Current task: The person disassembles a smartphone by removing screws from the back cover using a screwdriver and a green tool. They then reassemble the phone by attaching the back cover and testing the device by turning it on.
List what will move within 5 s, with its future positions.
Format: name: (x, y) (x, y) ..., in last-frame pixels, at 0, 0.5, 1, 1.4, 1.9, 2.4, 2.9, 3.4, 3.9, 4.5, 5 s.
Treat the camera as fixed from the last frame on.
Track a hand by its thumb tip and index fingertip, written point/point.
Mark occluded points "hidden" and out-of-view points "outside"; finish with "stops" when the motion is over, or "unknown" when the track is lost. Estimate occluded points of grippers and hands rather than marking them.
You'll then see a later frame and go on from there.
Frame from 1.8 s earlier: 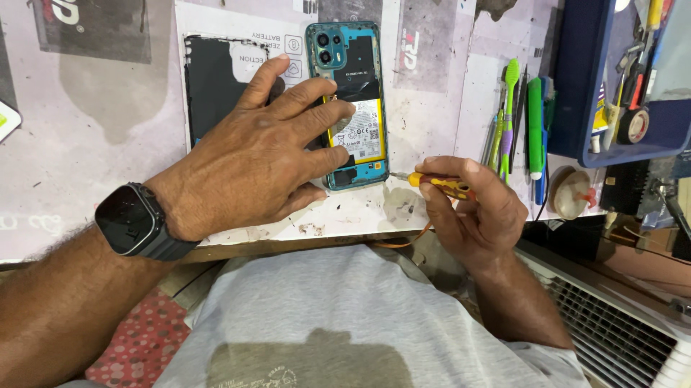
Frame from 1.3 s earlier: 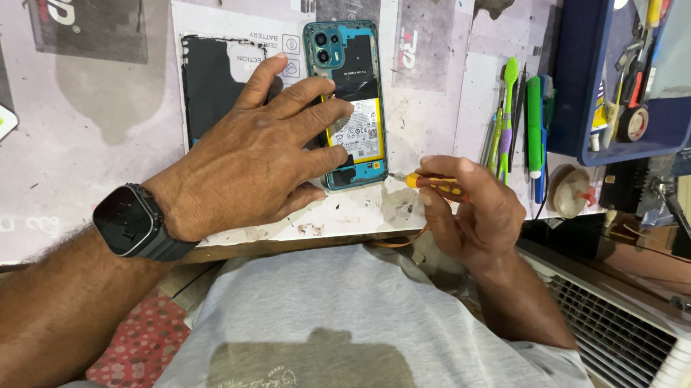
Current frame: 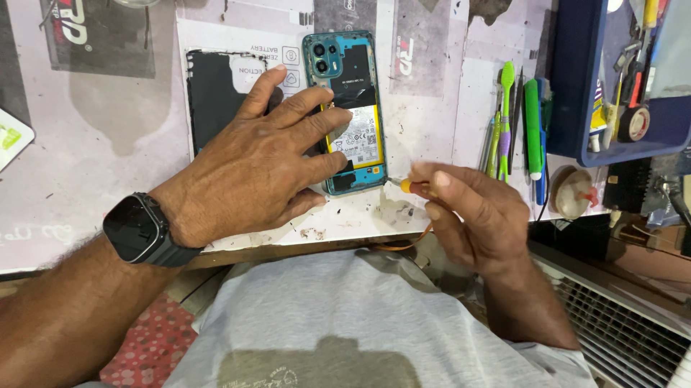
left hand: (316, 204)/(339, 168) (317, 204)/(339, 166) (322, 196)/(341, 166) stops

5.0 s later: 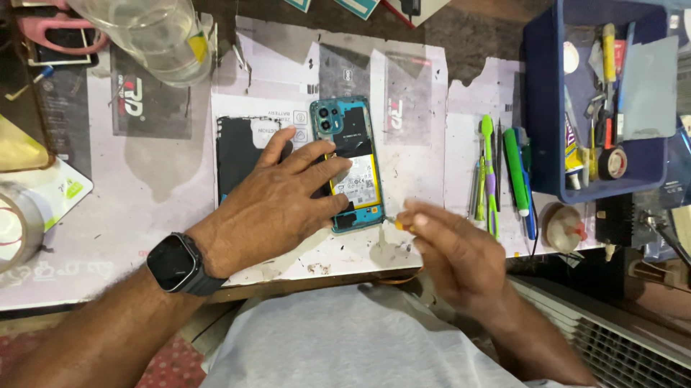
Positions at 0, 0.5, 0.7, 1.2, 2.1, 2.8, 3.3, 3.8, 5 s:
yellow and red screwdriver: (412, 227) (413, 218) (409, 216) (414, 207) (413, 213) (392, 184) (279, 216) (283, 209) (250, 212)
left hand: (327, 229)/(344, 206) (327, 228)/(342, 204) (327, 217)/(340, 202) (320, 204)/(340, 193) (323, 204)/(339, 196) (217, 142)/(207, 130) (140, 146)/(127, 140) (169, 149)/(162, 151) (176, 194)/(169, 187)
right hand: (414, 235)/(420, 214) (412, 231)/(417, 202) (408, 229)/(418, 203) (412, 228)/(424, 192) (411, 236)/(418, 204) (393, 189)/(423, 157) (286, 222)/(285, 189) (291, 216)/(297, 185) (259, 218)/(255, 188)

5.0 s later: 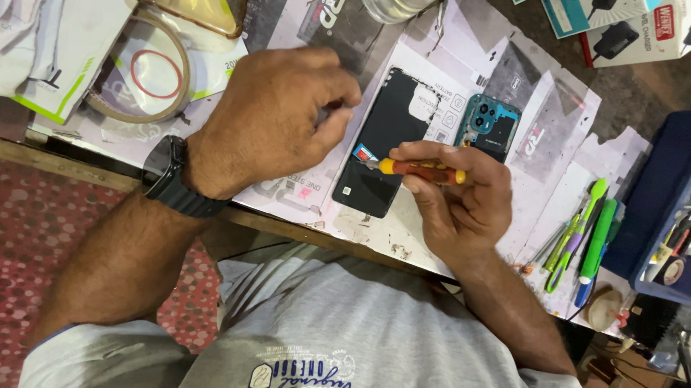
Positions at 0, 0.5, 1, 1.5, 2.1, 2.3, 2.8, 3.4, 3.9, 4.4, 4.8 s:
yellow and red screwdriver: (416, 170) (486, 209) (505, 220) (520, 224) (533, 223) (537, 218) (598, 166) (607, 136) (585, 128) (579, 128) (578, 121)
left hand: (347, 117)/(344, 107) (397, 186)/(395, 165) (412, 188)/(411, 176) (427, 192)/(419, 185) (439, 190)/(431, 184) (444, 185)/(437, 179) (460, 184)/(492, 147) (481, 170)/(495, 121) (479, 167)/(490, 122) (473, 171)/(491, 122) (467, 177)/(490, 125)
right hand: (412, 179)/(449, 153) (480, 218)/(540, 205) (501, 232)/(567, 219) (513, 240)/(585, 223) (521, 234)/(598, 220) (523, 229)/(599, 215) (579, 175)/(664, 164) (594, 148)/(663, 130) (569, 145)/(629, 118) (565, 143)/(621, 118) (554, 142)/(634, 94)

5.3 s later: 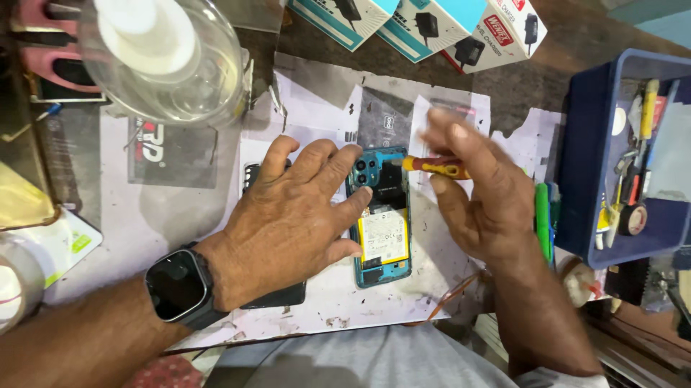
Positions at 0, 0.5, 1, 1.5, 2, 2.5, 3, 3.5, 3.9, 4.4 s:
right hand: (425, 173)/(452, 133) (429, 175)/(447, 143) (426, 172)/(450, 134) (421, 176)/(443, 140) stops

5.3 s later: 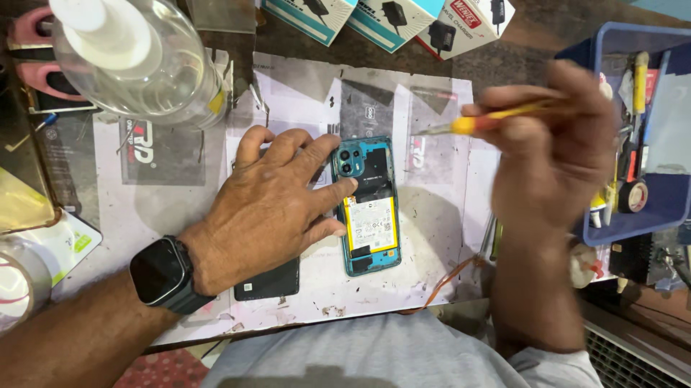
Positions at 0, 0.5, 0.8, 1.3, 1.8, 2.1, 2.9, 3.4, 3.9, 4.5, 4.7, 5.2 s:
yellow and red screwdriver: (497, 119) (490, 185) (482, 188) (473, 185) (473, 185) (474, 186) (472, 194) (431, 212) (446, 195) (353, 278) (316, 272) (304, 262)
left hand: (338, 233)/(350, 186) (308, 179)/(318, 162) (305, 169)/(313, 152) (306, 160)/(310, 146) (304, 158)/(312, 142) (306, 164)/(311, 144) (306, 166)/(311, 148) (334, 218)/(331, 138) (334, 225)/(329, 146) (216, 237)/(215, 221) (175, 249)/(166, 243) (189, 266)/(180, 254)
right hand: (514, 119)/(548, 75) (511, 192)/(548, 153) (495, 190)/(525, 165) (491, 189)/(519, 163) (489, 189)/(519, 166) (490, 192)/(521, 170) (494, 190)/(513, 161) (403, 231)/(403, 165) (438, 205)/(426, 174) (362, 289)/(379, 262) (328, 274)/(333, 261) (312, 266)/(318, 248)

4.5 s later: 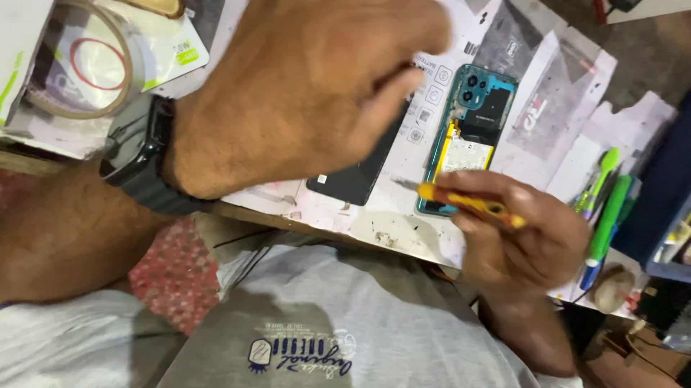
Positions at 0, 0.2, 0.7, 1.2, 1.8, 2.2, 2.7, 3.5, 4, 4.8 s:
yellow and red screwdriver: (459, 200) (422, 181) (415, 167) (503, 199) (549, 225) (532, 197) (487, 203) stops
slim green screwdriver: hidden hidden hidden hidden hidden hidden (575, 223) (612, 277) (625, 248) (610, 232)
left hand: (394, 81)/(419, 56) (335, 81)/(334, 68) (315, 117)/(311, 101) (389, 195)/(389, 171) (422, 203)/(421, 194) (443, 202)/(444, 198) (463, 197)/(473, 193) (520, 193)/(511, 189) (517, 193)/(506, 186) (512, 184)/(504, 181)
right hand: (462, 215)/(514, 187) (426, 192)/(465, 169) (414, 177)/(454, 151) (522, 213)/(592, 195) (578, 250)/(653, 232) (519, 187)/(556, 168) (557, 238)/(581, 228) (596, 281)/(626, 271) (652, 264)/outside (635, 243)/outside

